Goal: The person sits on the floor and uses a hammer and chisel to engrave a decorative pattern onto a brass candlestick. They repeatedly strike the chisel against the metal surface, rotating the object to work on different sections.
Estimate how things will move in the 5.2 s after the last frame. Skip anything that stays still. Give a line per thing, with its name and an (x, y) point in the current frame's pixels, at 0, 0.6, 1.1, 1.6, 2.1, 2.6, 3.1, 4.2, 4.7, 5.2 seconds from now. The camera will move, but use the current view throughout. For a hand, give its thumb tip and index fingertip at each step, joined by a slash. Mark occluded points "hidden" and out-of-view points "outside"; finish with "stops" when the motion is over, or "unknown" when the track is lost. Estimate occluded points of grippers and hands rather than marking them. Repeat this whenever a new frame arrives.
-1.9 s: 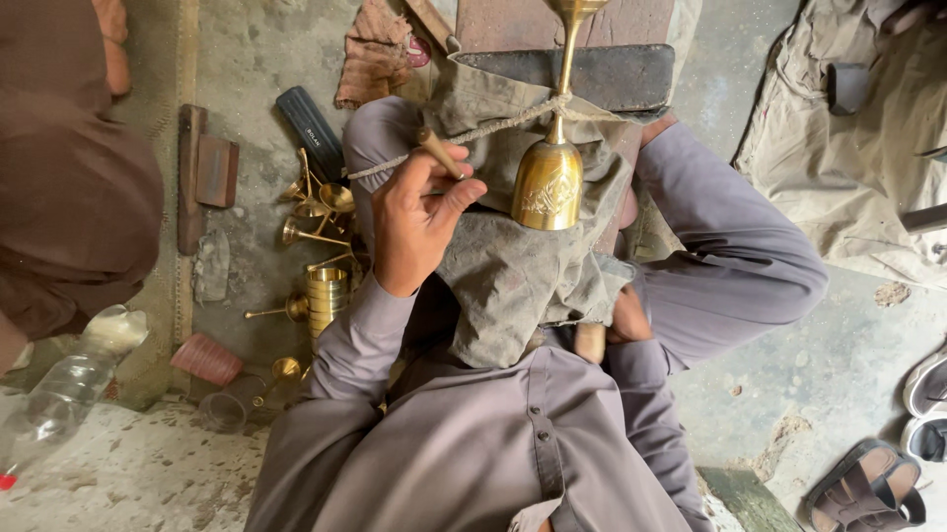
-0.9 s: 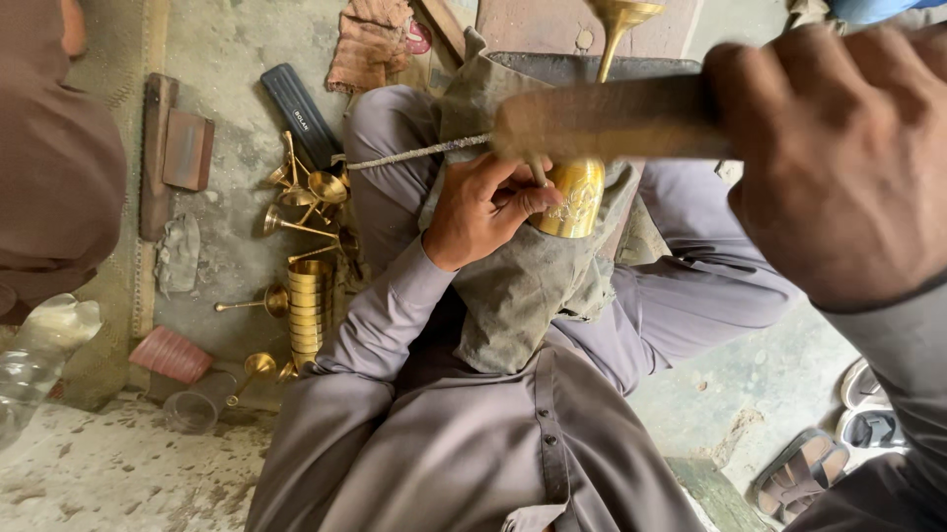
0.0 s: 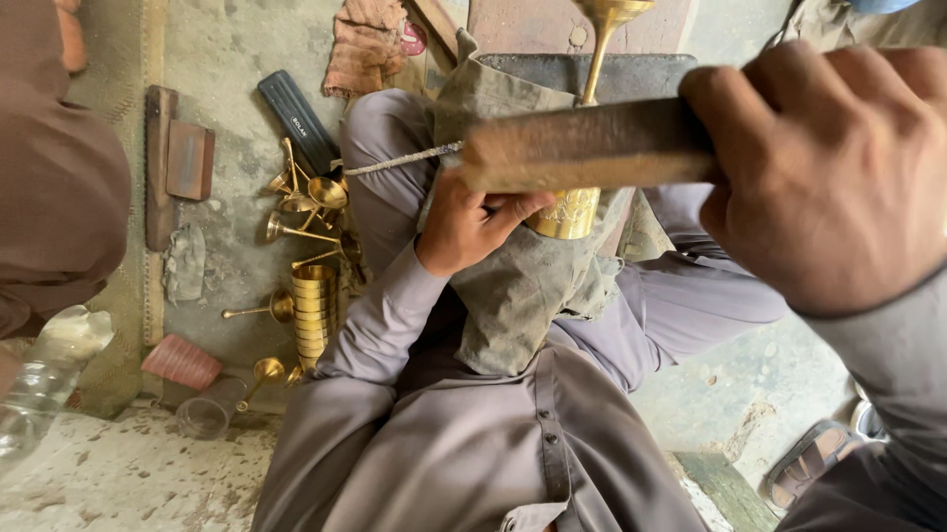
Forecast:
brass goblet-shaped candlestick: (570, 199) (564, 172) (560, 159) (564, 172) (572, 171) (610, 114) stops
small engraving chisel: (529, 233) (527, 264) (493, 235) (489, 204) (485, 171) (481, 136) (573, 103) (651, 153) (650, 157) (642, 154)
wooden striking stick: (651, 143) (585, 31) (653, 36) (642, 46) (638, 50) (737, 83) (749, 196) (768, 188) (835, 168) (823, 161)
left hand: (540, 198)/(530, 183) (549, 304)/(520, 232) (526, 235)/(509, 208) (564, 102)/(587, 88) (562, 99)/(580, 85) (483, 146)/(475, 125) (582, 150)/(574, 106) (623, 178)/(650, 134) (621, 178)/(642, 143) (612, 174)/(648, 138)
right hand: (726, 128)/(730, 91) (626, 54)/(642, 1) (644, 47)/(663, 32) (639, 53)/(651, 58) (631, 59)/(637, 53) (710, 126)/(758, 76) (710, 246)/(747, 218) (764, 216)/(789, 173) (751, 215)/(785, 188) (781, 202)/(810, 165)

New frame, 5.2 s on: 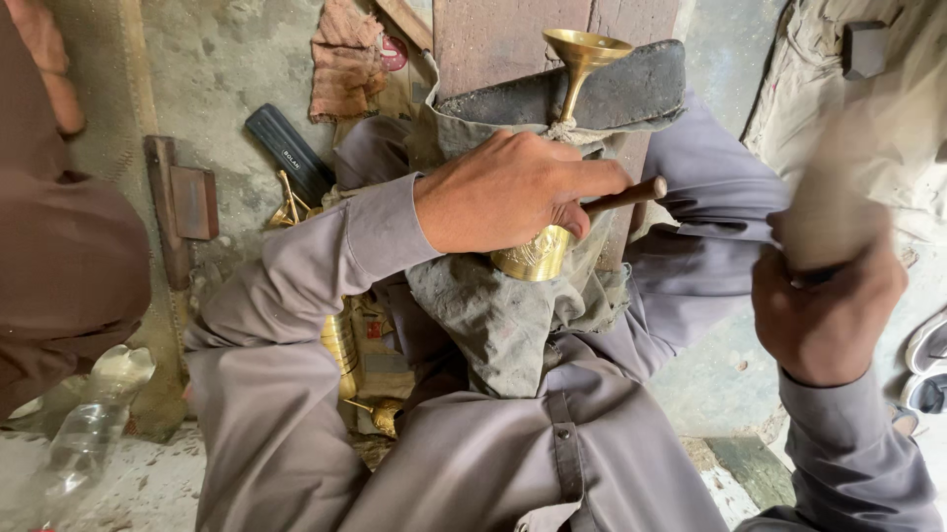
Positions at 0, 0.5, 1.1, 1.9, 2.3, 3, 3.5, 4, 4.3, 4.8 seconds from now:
brass goblet-shaped candlestick: (536, 251) (536, 251) (525, 204) (542, 244) stops
small engraving chisel: (618, 198) (622, 206) (476, 218) (652, 192) (694, 222) (678, 221) (680, 210) (661, 210) (657, 216) (643, 215)
wooden striking stick: (836, 199) (800, 224) (580, 202) (763, 219) (772, 245) (776, 238) (849, 201) (782, 227) (811, 207) (807, 225)
left hand: (587, 218)/(623, 182) (596, 207)/(638, 200) (485, 257)/(468, 223) (644, 228)/(672, 158) (674, 250)/(703, 201) (660, 255)/(677, 207) (668, 249)/(675, 193) (652, 246)/(660, 191) (653, 251)/(662, 196) (644, 253)/(647, 206)
right hand: (785, 245)/(821, 203) (788, 230)/(824, 208) (532, 281)/(577, 215) (715, 285)/(755, 251) (772, 289)/(804, 252) (773, 285)/(812, 241) (797, 267)/(836, 227) (789, 260)/(824, 218) (815, 258)/(855, 219) (827, 283)/(872, 237)

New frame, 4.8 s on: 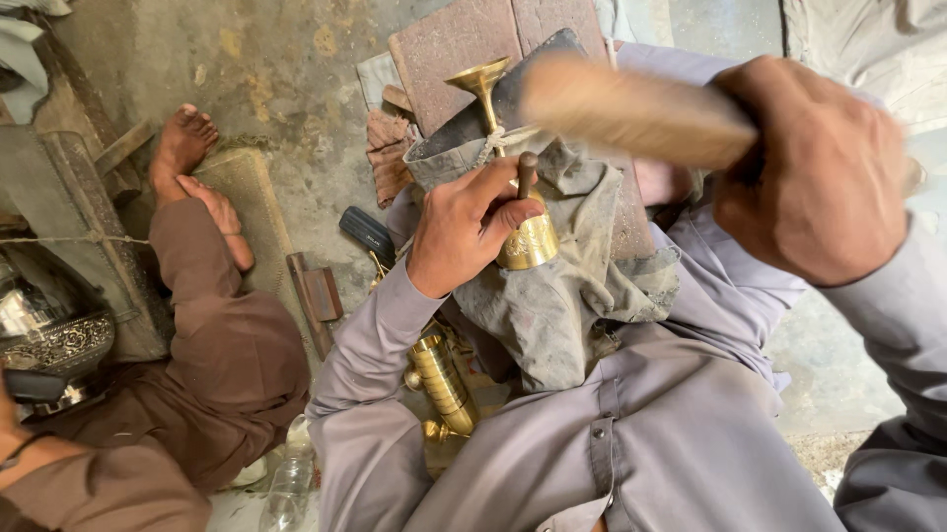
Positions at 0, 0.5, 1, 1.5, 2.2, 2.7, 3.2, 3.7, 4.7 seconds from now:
brass goblet-shaped candlestick: (527, 236) (527, 236) (527, 236) (527, 236) (497, 213) (518, 229) stops
small engraving chisel: (525, 179) (564, 219) (554, 219) (518, 203) (487, 246) (567, 163) (584, 168) (585, 172) (564, 184)
wooden striking stick: (673, 123) (698, 228) (781, 196) (737, 135) (525, 171) (704, 136) (797, 124) (770, 126) (721, 142)
left hand: (543, 209)/(528, 171) (549, 232)/(571, 197) (527, 226)/(562, 200) (524, 222)/(517, 185) (500, 263)/(478, 234) (571, 199)/(561, 139) (585, 206)/(587, 150) (586, 210)/(583, 157) (569, 220)/(566, 171)
right hand: (743, 166)/(736, 102) (728, 244)/(738, 199) (727, 220)/(739, 179) (673, 198)/(720, 154) (534, 266)/(528, 176) (690, 222)/(709, 152) (764, 203)/(772, 153) (763, 195)/(782, 142) (769, 185)/(763, 122)

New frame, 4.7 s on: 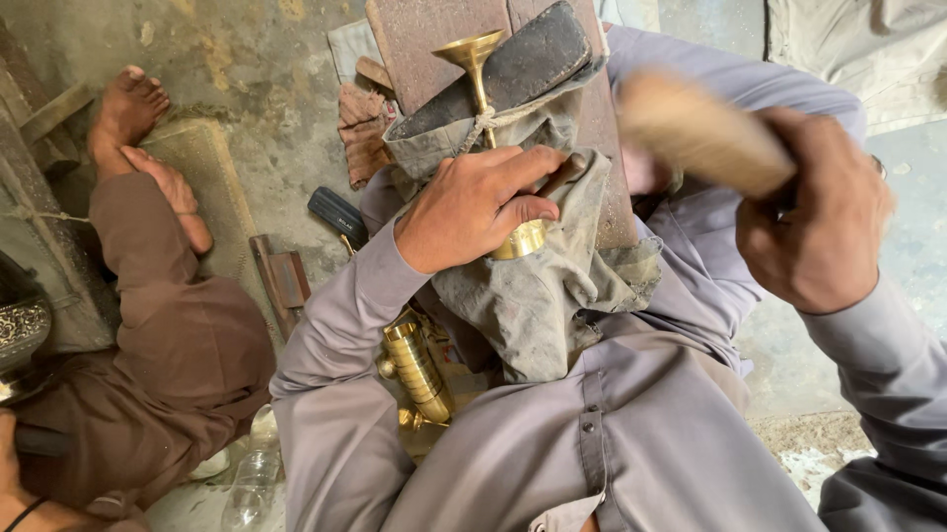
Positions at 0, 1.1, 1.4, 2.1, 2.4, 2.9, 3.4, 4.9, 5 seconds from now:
small engraving chisel: (555, 177) (527, 183) (528, 183) (520, 188) (516, 196) (511, 197) (505, 204) (448, 247) (454, 254)
wooden striking stick: (718, 140) (682, 146) (695, 100) (684, 91) (653, 149) (652, 144) (635, 137) (736, 194) (716, 215)
left hand: (559, 215)/(557, 163) (538, 214)/(528, 175) (537, 216)/(527, 176) (535, 221)/(523, 184) (531, 219)/(524, 187) (526, 220)/(514, 190) (520, 221)/(510, 192) (462, 249)/(462, 239) (464, 264)/(465, 250)
right hand: (762, 186)/(763, 122) (768, 168)/(764, 100) (736, 156)/(747, 105) (742, 153)/(730, 91) (751, 152)/(728, 66) (741, 147)/(705, 69) (713, 132)/(691, 64) (715, 256)/(755, 211) (695, 272)/(741, 231)

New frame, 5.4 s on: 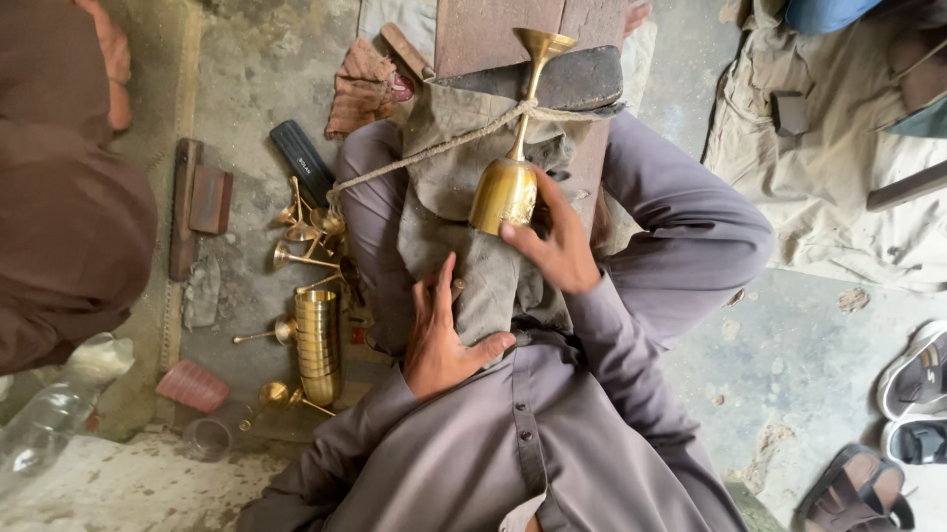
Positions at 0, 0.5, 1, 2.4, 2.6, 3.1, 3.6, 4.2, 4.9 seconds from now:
brass goblet-shaped candlestick: (512, 166) (515, 158) (527, 157) (540, 172) stops
small engraving chisel: (456, 288) (475, 271) (454, 231) (484, 150) (480, 152) (495, 169) (507, 175) (514, 153) (531, 166)
wooden striking stick: hidden hidden hidden (799, 182) (728, 91) (714, 83) (736, 102) (680, 94) (754, 124)
left hand: (513, 343)/(448, 255) (529, 320)/(473, 246) (473, 249)/(465, 224) (513, 159)/(486, 139) (511, 163)/(487, 144) (522, 171)/(509, 165) (541, 166)/(522, 160) (544, 170)/(518, 163) (557, 176)/(542, 163)
right hand: (510, 235)/(527, 175) (480, 207)/(541, 161) (511, 220)/(524, 174) (727, 259)/(776, 224) (785, 168)/(797, 104) (621, 76)/(638, 26) (748, 82)/(724, 55) (724, 128)/(755, 69) (764, 122)/(766, 70)

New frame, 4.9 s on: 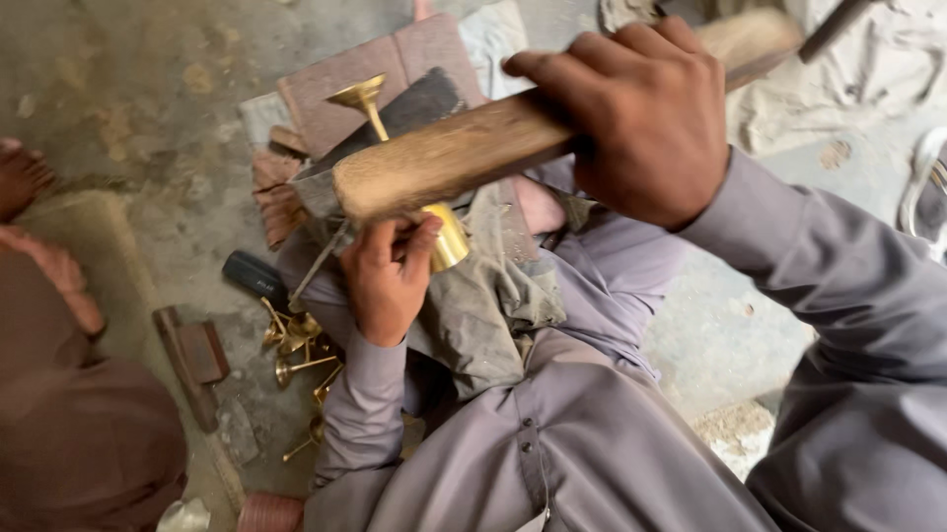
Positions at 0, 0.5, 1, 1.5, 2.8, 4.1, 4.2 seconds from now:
small engraving chisel: (410, 225) (408, 203) (417, 203) (430, 206) (445, 194) (304, 224) (306, 233)
wooden striking stick: (547, 121) (525, 103) (516, 73) (536, 118) (547, 122) (625, 105) (616, 131)
left hand: (437, 221)/(420, 216) (439, 216)/(417, 203) (444, 214)/(423, 200) (450, 215)/(429, 200) (462, 216)/(438, 197) (339, 227)/(329, 214) (331, 233)/(316, 220)
right hand: (558, 113)/(524, 75) (571, 86)/(552, 70) (579, 99)/(546, 77) (586, 113)/(559, 85) (595, 129)/(579, 102) (608, 192)/(637, 155) (595, 207)/(636, 163)

